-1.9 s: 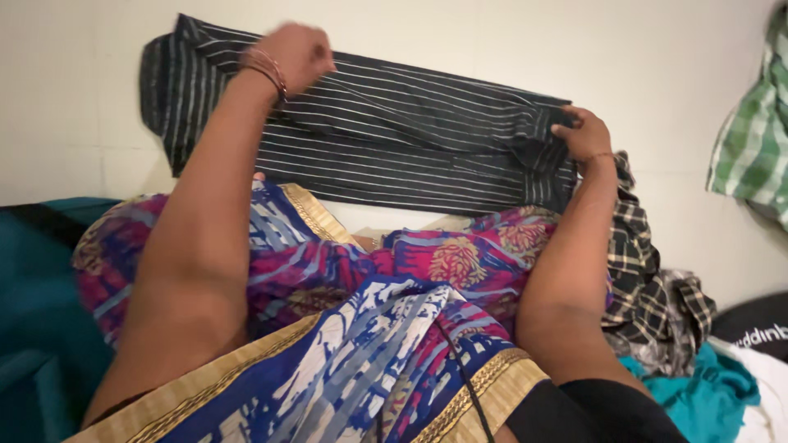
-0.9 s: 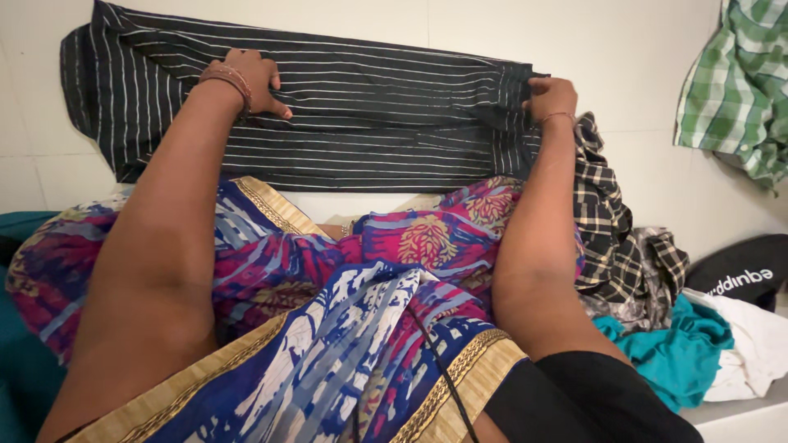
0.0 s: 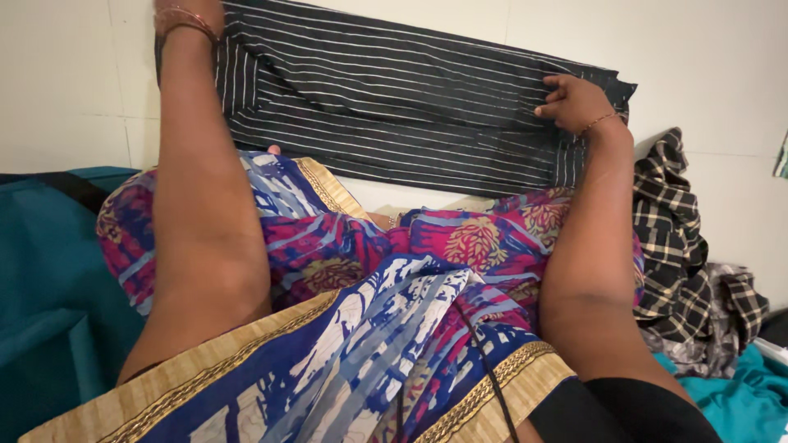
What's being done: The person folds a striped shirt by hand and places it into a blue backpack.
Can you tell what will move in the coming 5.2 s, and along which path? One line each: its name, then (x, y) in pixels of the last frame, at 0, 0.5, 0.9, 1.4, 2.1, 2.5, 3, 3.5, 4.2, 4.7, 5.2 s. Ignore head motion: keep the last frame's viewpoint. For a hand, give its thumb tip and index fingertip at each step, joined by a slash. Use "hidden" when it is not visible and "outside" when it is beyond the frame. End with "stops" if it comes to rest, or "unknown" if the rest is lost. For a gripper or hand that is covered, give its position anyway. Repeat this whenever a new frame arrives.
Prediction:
black shirt with white stripes: (388, 98) (390, 99) (390, 99) (390, 100) (388, 99) (393, 100) (399, 80) (396, 68) (387, 70) (394, 73) (400, 91)
left hand: (222, 9)/(223, 5) (242, 20)/(231, 23) (249, 24)/(234, 20) (319, 35)/(298, 23) (427, 122)/(434, 59) (427, 140)/(432, 84) (444, 126)/(446, 74) (374, 46)/(354, 6) (298, 10)/outside outside (382, 117)/(367, 68)
right hand: (538, 115)/(547, 81) (538, 111)/(548, 78) (538, 110)/(546, 77) (537, 111)/(544, 79) (493, 116)/(488, 85) (502, 116)/(499, 84) (497, 98)/(499, 64) (475, 40)/(471, 33) (596, 51)/(577, 49) (608, 48)/(591, 49) (551, 82)/(544, 84)

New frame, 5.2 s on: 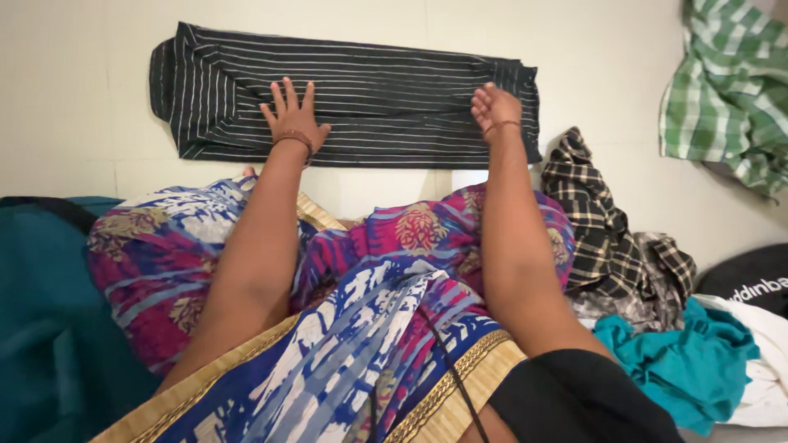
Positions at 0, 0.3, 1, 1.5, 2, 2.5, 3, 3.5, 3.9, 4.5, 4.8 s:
black shirt with white stripes: (347, 101) (351, 99) (343, 107) (337, 108) (340, 111) (361, 116) (361, 118) (328, 114) stops
left hand: (331, 127)/(311, 81) (332, 136)/(316, 96) (345, 176)/(331, 141) (381, 181)/(384, 164) (382, 181)/(384, 166) (370, 184)/(371, 158) (371, 190)/(369, 161) (369, 187)/(368, 159) (369, 189)/(364, 163) (392, 168)/(389, 167) (421, 168)/(408, 171)
right hand: (489, 81)/(484, 84) (581, 88)/(584, 82) (520, 109)/(528, 123) (508, 116)/(517, 123) (508, 120)/(510, 123) (522, 123)/(531, 124) (520, 106)/(537, 100) (433, 110)/(440, 96) (382, 156)/(377, 122) (479, 140)/(481, 135) (480, 151)/(480, 139)

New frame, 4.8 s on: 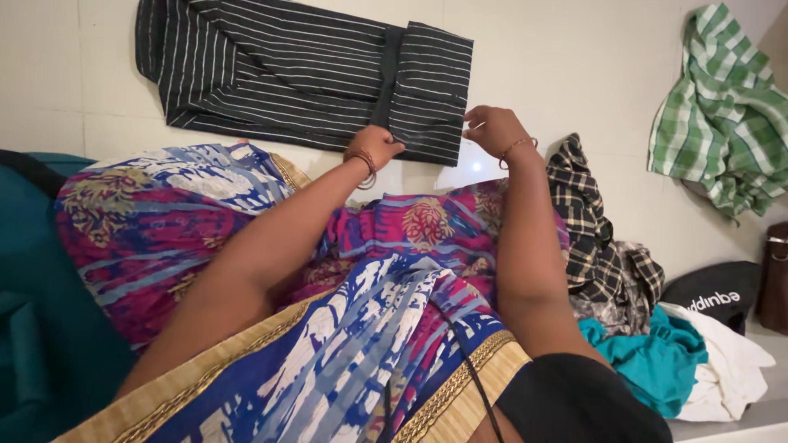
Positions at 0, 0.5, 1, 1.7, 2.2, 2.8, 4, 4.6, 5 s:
black shirt with white stripes: (308, 74) (307, 76) (310, 69) (299, 69) (295, 68) (290, 68) (289, 89) stops
left hand: (405, 147)/(391, 149) (393, 131)/(377, 141) (400, 125)/(390, 111) (397, 90)/(396, 79) (404, 109)/(408, 62) (393, 168)/(389, 151) (408, 195)/(427, 167) (393, 129)/(407, 103) (413, 197)/(422, 182)
right hand: (466, 136)/(466, 124) (459, 143)/(456, 140) (428, 95)/(433, 59) (435, 101)/(431, 61) (436, 116)/(427, 52) (439, 114)/(430, 54) (439, 61)/(436, 54) (454, 42)/(450, 35) (446, 54)/(437, 76)

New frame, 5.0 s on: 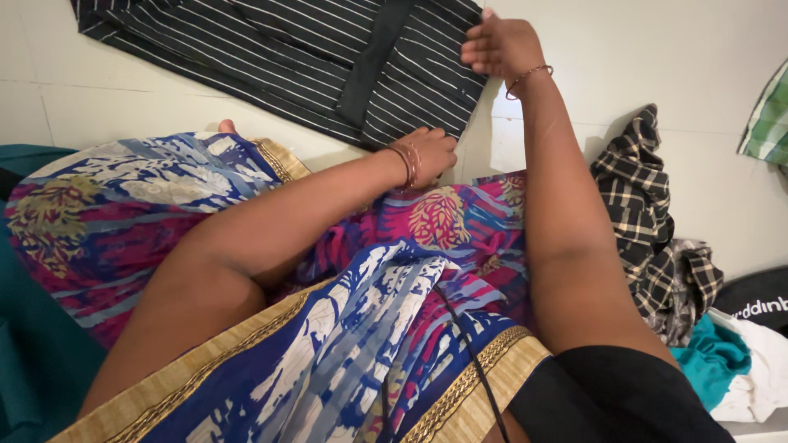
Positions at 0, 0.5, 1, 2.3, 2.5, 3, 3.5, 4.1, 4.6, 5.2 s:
black shirt with white stripes: (295, 54) (297, 54) (315, 47) (291, 44) (321, 45) (376, 59) (375, 58) (382, 39) (405, 17) (417, 49)
left hand: (435, 184)/(446, 167) (447, 146)/(448, 142) (449, 105)/(454, 80) (361, 99)/(350, 43) (405, 112)/(394, 54) (383, 12)/(384, 12) (306, 19)/(300, 15) (312, 65)/(271, 47) (315, 89)/(296, 68) (328, 105)/(334, 76)
right hand: (486, 12)/(472, 38) (501, 24)/(521, 14) (494, 49)/(508, 23) (461, 53)/(463, 29) (467, 48)/(468, 25) (458, 34)/(454, 8) (438, 111)/(440, 90) (414, 99)/(437, 83) (388, 136)/(425, 90) (474, 155)/(461, 137)

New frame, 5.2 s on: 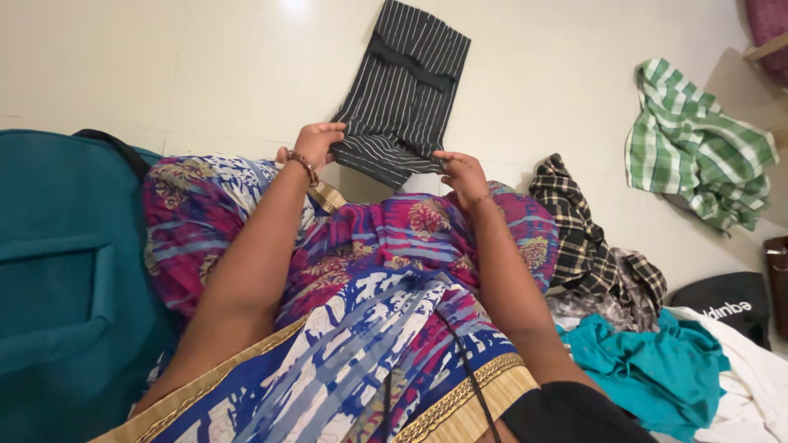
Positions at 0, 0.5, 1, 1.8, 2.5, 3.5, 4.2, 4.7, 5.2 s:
black shirt with white stripes: (399, 98) (407, 132) (401, 136) (392, 110) (397, 97) (389, 89) (395, 81) (395, 77) (395, 85)
left hand: (340, 138)/(344, 123) (346, 184)/(364, 163) (359, 166)/(355, 159) (363, 76)/(356, 67) (361, 70)/(365, 60) (357, 57)/(362, 35) unknown
right hand: (446, 166)/(436, 156) (474, 192)/(467, 174) (475, 181)/(472, 172) (445, 102)/(451, 101) (454, 102)/(451, 80) (432, 85)/(431, 83) (458, 48)/(454, 37) (455, 43)/(452, 32) (454, 70)/(471, 57)

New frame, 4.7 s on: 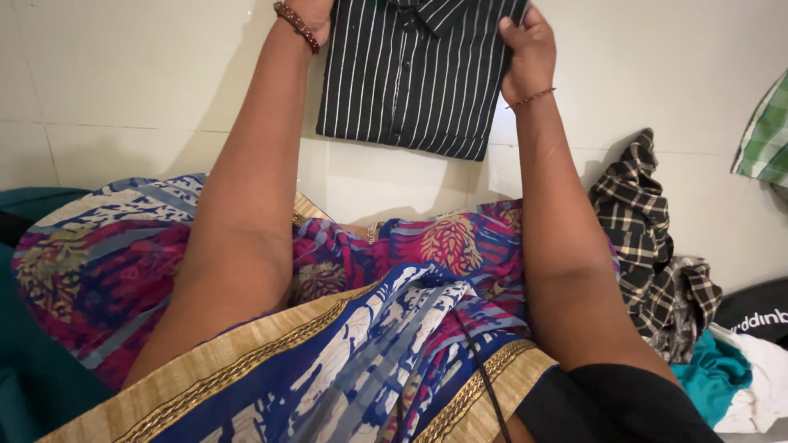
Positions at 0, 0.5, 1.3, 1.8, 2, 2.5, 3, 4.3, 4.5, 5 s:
black shirt with white stripes: (412, 64) (411, 62) (410, 99) (413, 94) (412, 92) (412, 112) (405, 84) (403, 77) (405, 71) (402, 71)
right hand: (503, 21)/(502, 3) (493, 44)/(518, 21) (445, 177)/(466, 163) (406, 200)/(411, 140) (413, 200)/(413, 137) (415, 159)/(421, 113) (422, 90)/(431, 53) (418, 20)/outside (396, 36)/outside (413, 113)/(411, 98)

